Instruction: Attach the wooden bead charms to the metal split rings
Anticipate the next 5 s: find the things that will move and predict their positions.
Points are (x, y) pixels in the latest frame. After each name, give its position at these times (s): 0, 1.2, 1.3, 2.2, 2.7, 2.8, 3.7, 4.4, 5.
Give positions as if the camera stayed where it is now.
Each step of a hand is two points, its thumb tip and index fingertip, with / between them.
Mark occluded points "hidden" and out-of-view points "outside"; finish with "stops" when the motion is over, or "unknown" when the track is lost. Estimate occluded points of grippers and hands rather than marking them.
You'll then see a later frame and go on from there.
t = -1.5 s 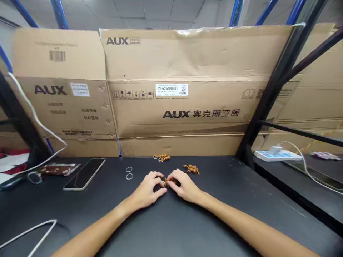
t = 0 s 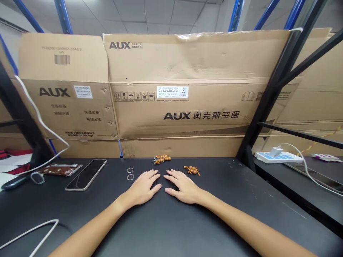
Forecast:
wooden bead charm: (190, 169) (190, 169) (190, 169) (168, 178) (166, 184) stops
metal split ring: (130, 177) (138, 174) (139, 174) (153, 171) (156, 173) (156, 172) (159, 181) (163, 184) (164, 184)
wooden bead charm: (195, 171) (195, 171) (195, 171) (170, 173) (171, 172) (171, 172) (172, 169) stops
left hand: (160, 186)/(161, 176) (161, 185)/(158, 174) (160, 185)/(159, 173) (160, 185)/(157, 174) (161, 185)/(160, 174) (161, 185)/(160, 175) (159, 181)/(160, 185) (162, 182)/(164, 186) (164, 183)/(165, 188)
right hand: (167, 190)/(164, 176) (166, 190)/(164, 176) (166, 190)/(164, 176) (173, 181)/(168, 173) (171, 186)/(169, 184) (172, 184)/(169, 184) (167, 185)/(164, 180) (168, 186)/(169, 188) (168, 184)/(171, 187)

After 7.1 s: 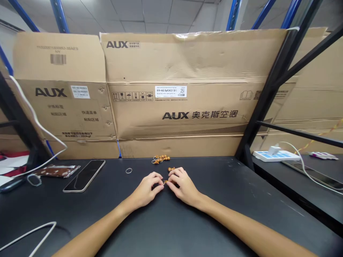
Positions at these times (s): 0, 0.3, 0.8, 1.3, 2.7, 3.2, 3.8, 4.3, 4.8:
wooden bead charm: (166, 183) (166, 184) (168, 181) (168, 183) (162, 168) stops
metal split ring: (163, 183) (163, 184) (165, 184) (166, 189) (162, 164) stops
metal split ring: (129, 171) (129, 171) (129, 171) (129, 171) (129, 171) (129, 171) (129, 171) (146, 170) (157, 180)
left hand: (163, 185)/(164, 190) (164, 185)/(164, 190) (163, 188)/(167, 189) (164, 191)/(168, 194) (163, 190)/(161, 176) unknown
right hand: (168, 182)/(169, 185) (167, 185)/(167, 188) (169, 180)/(170, 183) (168, 182)/(169, 186) (169, 184)/(167, 176) (165, 199)/(160, 181) (165, 201)/(159, 182) (172, 181)/(169, 172) (172, 182)/(165, 176)

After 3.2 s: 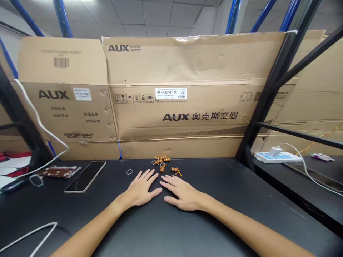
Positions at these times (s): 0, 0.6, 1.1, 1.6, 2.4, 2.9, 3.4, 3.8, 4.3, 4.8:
wooden bead charm: (176, 171) (176, 171) (171, 173) (171, 175) (171, 180) (167, 183) (171, 183) (167, 183) stops
metal split ring: (129, 172) (129, 172) (147, 171) (158, 181) (160, 186) (160, 191) (160, 188) (160, 187) (160, 186) (161, 185)
right hand: (166, 200)/(160, 182) (166, 202)/(160, 184) (173, 182)/(169, 173) (172, 184)/(165, 177) (174, 182)/(171, 181) (172, 185)/(168, 184) (172, 185)/(169, 183) (170, 183)/(167, 184) (169, 187)/(166, 187) (169, 186)/(165, 185)

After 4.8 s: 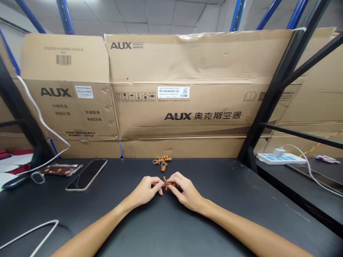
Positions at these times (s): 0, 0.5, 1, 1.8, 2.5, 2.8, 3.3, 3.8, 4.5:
left hand: (164, 182)/(162, 194) (165, 183)/(162, 194) (165, 184)/(162, 195) (165, 185)/(162, 196) (165, 185)/(163, 196) (167, 187)/(162, 199) (168, 188)/(167, 196) (168, 188)/(170, 193) (169, 190)/(165, 196)

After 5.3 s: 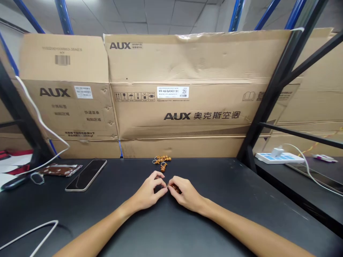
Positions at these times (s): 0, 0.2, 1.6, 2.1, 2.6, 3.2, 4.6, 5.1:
wooden bead charm: (173, 187) (173, 186) (175, 185) (175, 186) (175, 184) (173, 183) (165, 167) (165, 167)
metal split ring: (166, 186) (166, 185) (166, 185) (166, 183) (165, 184) (164, 184) (159, 168) (159, 168)
left hand: (166, 189)/(166, 192) (165, 187)/(166, 191) (166, 188)/(168, 191) (166, 187)/(167, 190) (165, 187)/(166, 190) (164, 188)/(165, 192) (154, 182)/(154, 170) (160, 190)/(160, 173)
right hand: (171, 187)/(171, 190) (172, 185)/(172, 188) (172, 184)/(172, 187) (171, 185)/(171, 188) (170, 183)/(169, 185) (170, 183)/(167, 182) (174, 180)/(174, 167) (171, 188)/(170, 171)

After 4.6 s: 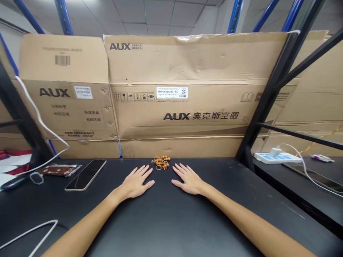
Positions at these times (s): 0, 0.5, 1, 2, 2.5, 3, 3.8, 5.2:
wooden bead charm: (165, 166) (165, 166) (165, 166) (165, 166) (165, 166) (165, 166) (165, 166) (171, 185)
metal split ring: (159, 168) (159, 168) (159, 168) (159, 168) (159, 168) (159, 168) (159, 170) (161, 185)
left hand: (154, 182)/(153, 169) (160, 190)/(159, 173) (160, 189)/(159, 173) (159, 189)/(159, 173) (159, 190)/(159, 173) (165, 195)/(163, 175) (162, 189)/(160, 173) (161, 188)/(160, 190)
right hand: (173, 180)/(173, 167) (170, 188)/(169, 171) unknown

